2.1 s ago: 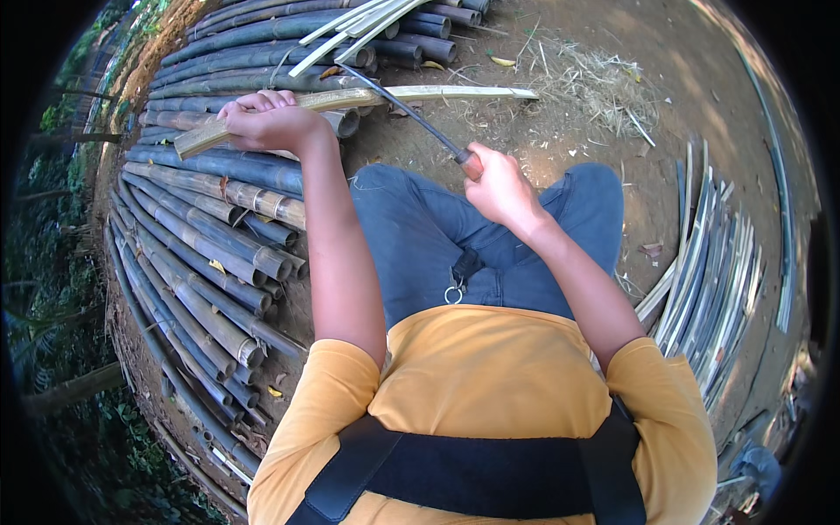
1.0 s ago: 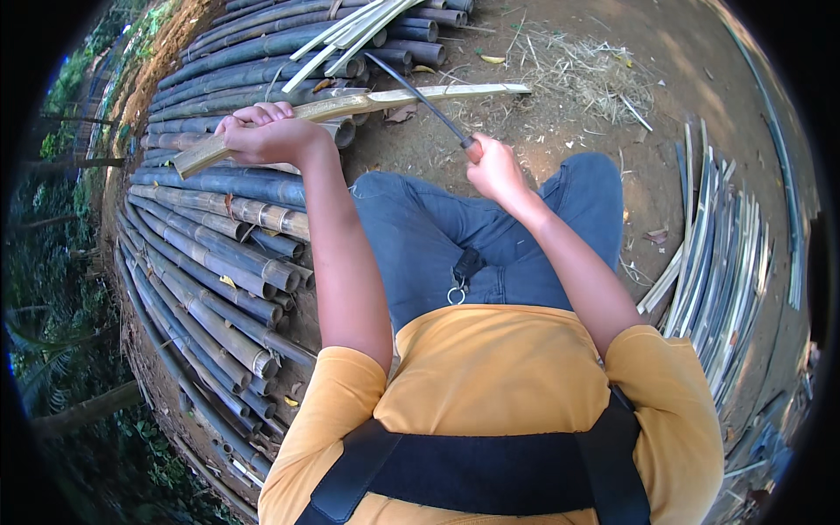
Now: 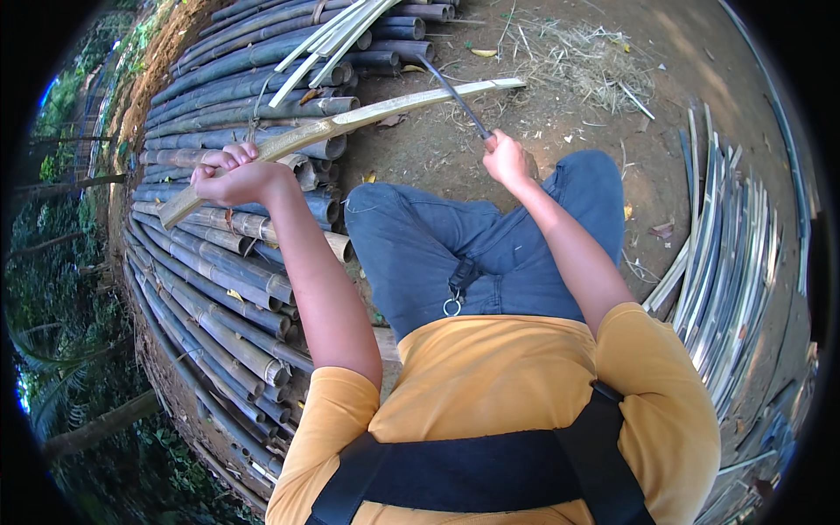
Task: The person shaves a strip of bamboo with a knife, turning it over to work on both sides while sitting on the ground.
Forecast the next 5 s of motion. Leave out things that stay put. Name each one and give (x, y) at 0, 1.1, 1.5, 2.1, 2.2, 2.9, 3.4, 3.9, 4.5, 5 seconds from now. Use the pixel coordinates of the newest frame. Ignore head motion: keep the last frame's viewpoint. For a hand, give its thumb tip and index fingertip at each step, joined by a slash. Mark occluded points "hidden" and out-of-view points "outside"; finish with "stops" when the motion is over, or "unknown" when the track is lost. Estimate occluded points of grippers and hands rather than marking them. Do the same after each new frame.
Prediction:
split bamboo strip: (339, 123) (352, 121) (337, 131) (340, 137) (338, 140) (336, 148) (329, 146) (335, 146) (333, 138) (336, 133)
knife with wooden handle: (466, 108) (521, 105) (491, 102) (421, 126) (414, 130) (430, 118) (402, 126) (399, 128) (418, 125) (442, 110)
left hand: (200, 172)/(214, 165) (230, 165)/(224, 167) (225, 170)/(228, 172) (241, 172)/(233, 175) (238, 177)/(237, 179) (246, 175)/(237, 177) (243, 174)/(234, 177) (237, 180)/(237, 186) (231, 179)/(227, 184) (228, 177)/(228, 181)
right hand: (490, 148)/(492, 142) (525, 130)/(527, 128) (511, 144)/(518, 144) (466, 166)/(466, 161) (465, 158)/(467, 155) (463, 154)/(467, 154) (450, 155)/(454, 156) (449, 156)/(454, 157) (466, 150)/(469, 152) (484, 143)/(485, 142)

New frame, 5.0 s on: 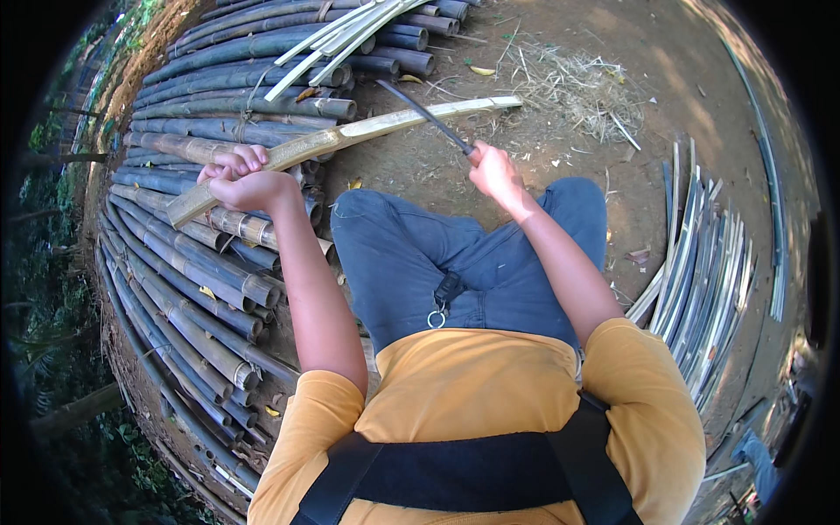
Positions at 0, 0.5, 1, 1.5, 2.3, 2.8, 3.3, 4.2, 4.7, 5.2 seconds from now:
split bamboo strip: (341, 135) (347, 134) (357, 128) (350, 132) (359, 128) (356, 130) (352, 119) (390, 80) (350, 114) (341, 119)
knife with wooden handle: (441, 125) (489, 122) (520, 123) (491, 117) (525, 124) (528, 125) (485, 113) (564, 133) (403, 127) (385, 135)
left hand: (224, 166)/(224, 170) (224, 167)/(227, 169) (221, 166)/(225, 170) (218, 167)/(223, 174) (220, 158)/(222, 166) (220, 163)/(222, 168) (215, 146)/(218, 145) (272, 18)/(273, 30) (219, 116)/(223, 117) (217, 131)/(223, 134)
right hand: (478, 162)/(479, 161) (503, 151)/(504, 150) (523, 150)/(524, 151) (511, 147)/(512, 146) (529, 143)/(531, 143) (529, 146)/(532, 144) (509, 144)/(510, 149) (549, 178)/(555, 179) (442, 184)/(448, 177) (430, 179)/(434, 175)

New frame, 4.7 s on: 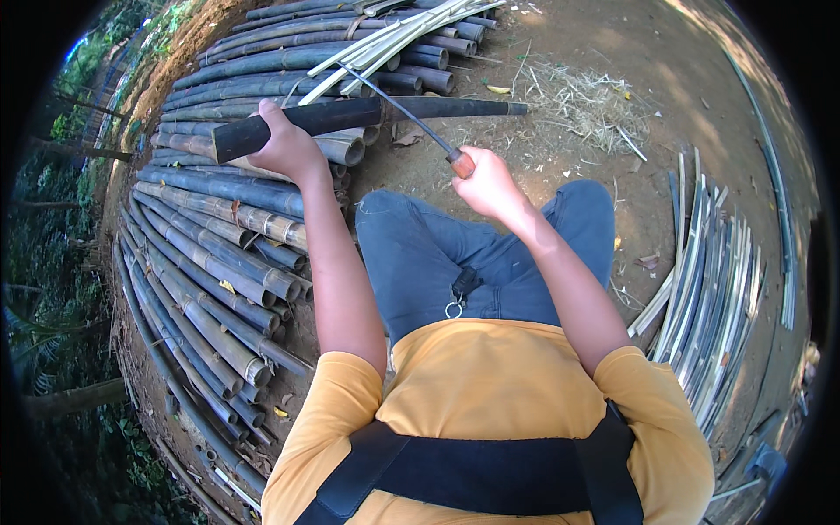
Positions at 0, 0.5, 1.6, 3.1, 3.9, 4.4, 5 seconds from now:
split bamboo strip: (378, 110) (369, 116) (376, 108) (379, 111) (385, 96) (422, 99) (397, 85)
knife with wooden handle: (423, 126) (407, 133) (437, 119) (480, 111) (491, 116) (512, 108) (465, 82)
left hand: (265, 102)/(266, 105) (260, 116)/(264, 121) (273, 96)/(286, 99) (304, 80)/(305, 81) (323, 45)/(328, 52) (377, 11)/(363, 13) (333, 14)/(338, 28)
right hand: (457, 177)/(463, 172) (447, 172)/(450, 169) (477, 173)/(482, 168) (494, 153)/(498, 151) (507, 163)/(510, 159) (513, 156)/(516, 147) (477, 126)/(481, 122)

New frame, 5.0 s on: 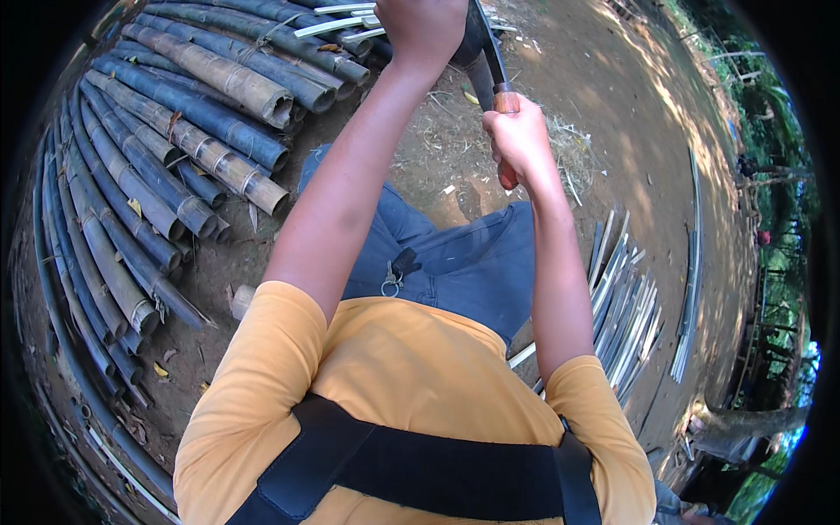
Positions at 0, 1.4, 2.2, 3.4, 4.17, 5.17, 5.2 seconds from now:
split bamboo strip: (470, 50) (438, 57) (399, 63) (378, 72) (365, 66) (386, 51) (385, 51)
knife with wooden handle: (499, 79) (468, 123) (464, 123) (499, 150) (484, 122) (425, 99) (421, 97)
left hand: outside outside (299, 0)/(288, 7) (269, 18)/(258, 22) (250, 32)/(253, 35) (304, 16)/(256, 23) (302, 17)/(254, 24)
right hand: (488, 119)/(492, 118) (467, 177)/(471, 177) (466, 158)/(466, 159) (493, 168)/(495, 173) (486, 160)/(488, 161) (438, 144)/(440, 144) (434, 142)/(436, 142)

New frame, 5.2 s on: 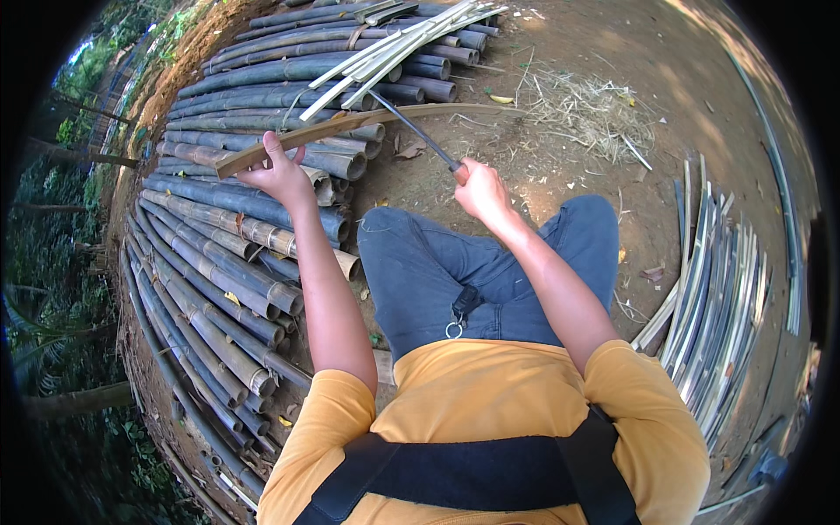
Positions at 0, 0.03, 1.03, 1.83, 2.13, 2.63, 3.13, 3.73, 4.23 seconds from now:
split bamboo strip: (361, 119) (360, 120) (361, 128) (374, 120) (377, 118) (378, 125) (378, 127) (379, 135) (382, 140)
knife with wooden handle: (428, 139) (422, 139) (470, 132) (503, 133) (468, 129) (500, 129) (489, 123) (491, 128) (495, 120)
left hand: (270, 135)/(242, 153) (269, 136)/(242, 154) (261, 154)/(245, 163) (252, 145)/(239, 167) (253, 141)/(240, 166) (252, 153)/(236, 179) (252, 159)/(239, 179) (253, 176)/(243, 190) (272, 178)/(267, 173)
right hand: (459, 177)/(463, 175) (454, 177)/(458, 176) (493, 162)/(494, 162) (508, 164)/(509, 163) (490, 163)/(491, 160) (505, 156)/(507, 156) (503, 156)/(504, 155) (508, 156)/(511, 158) (510, 159)/(514, 153)

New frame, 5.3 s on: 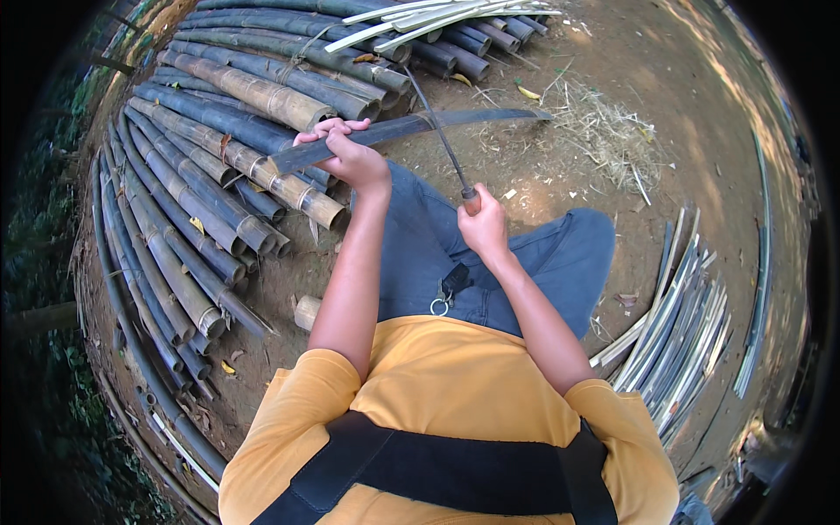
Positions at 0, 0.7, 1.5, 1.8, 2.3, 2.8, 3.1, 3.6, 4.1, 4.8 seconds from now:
split bamboo strip: (413, 123) (430, 119) (436, 119) (451, 96) (465, 50) (447, 58) (448, 54) (543, 14) (676, 52) (677, 94)
knife with wooden handle: (449, 151) (469, 136) (506, 138) (550, 151) (529, 194) (485, 222) (486, 235) stops
left hand: (330, 130)/(315, 132) (348, 129)/(330, 131) (354, 125)/(334, 126) (366, 81)/(344, 81) outside (382, 6)/outside (414, 15)/outside (423, 44)/(368, 1) (505, 173)/(502, 161) (489, 196)/(492, 192)
right hand: (461, 204)/(469, 198) (477, 187)/(481, 180) (511, 184)/(515, 181) (534, 188)/(539, 192) (531, 211)/(547, 198) (485, 224)/(497, 199) (502, 109)/(513, 69) (541, 67)/(550, 45) (709, 38)/(713, 33) (687, 84)/(687, 79)

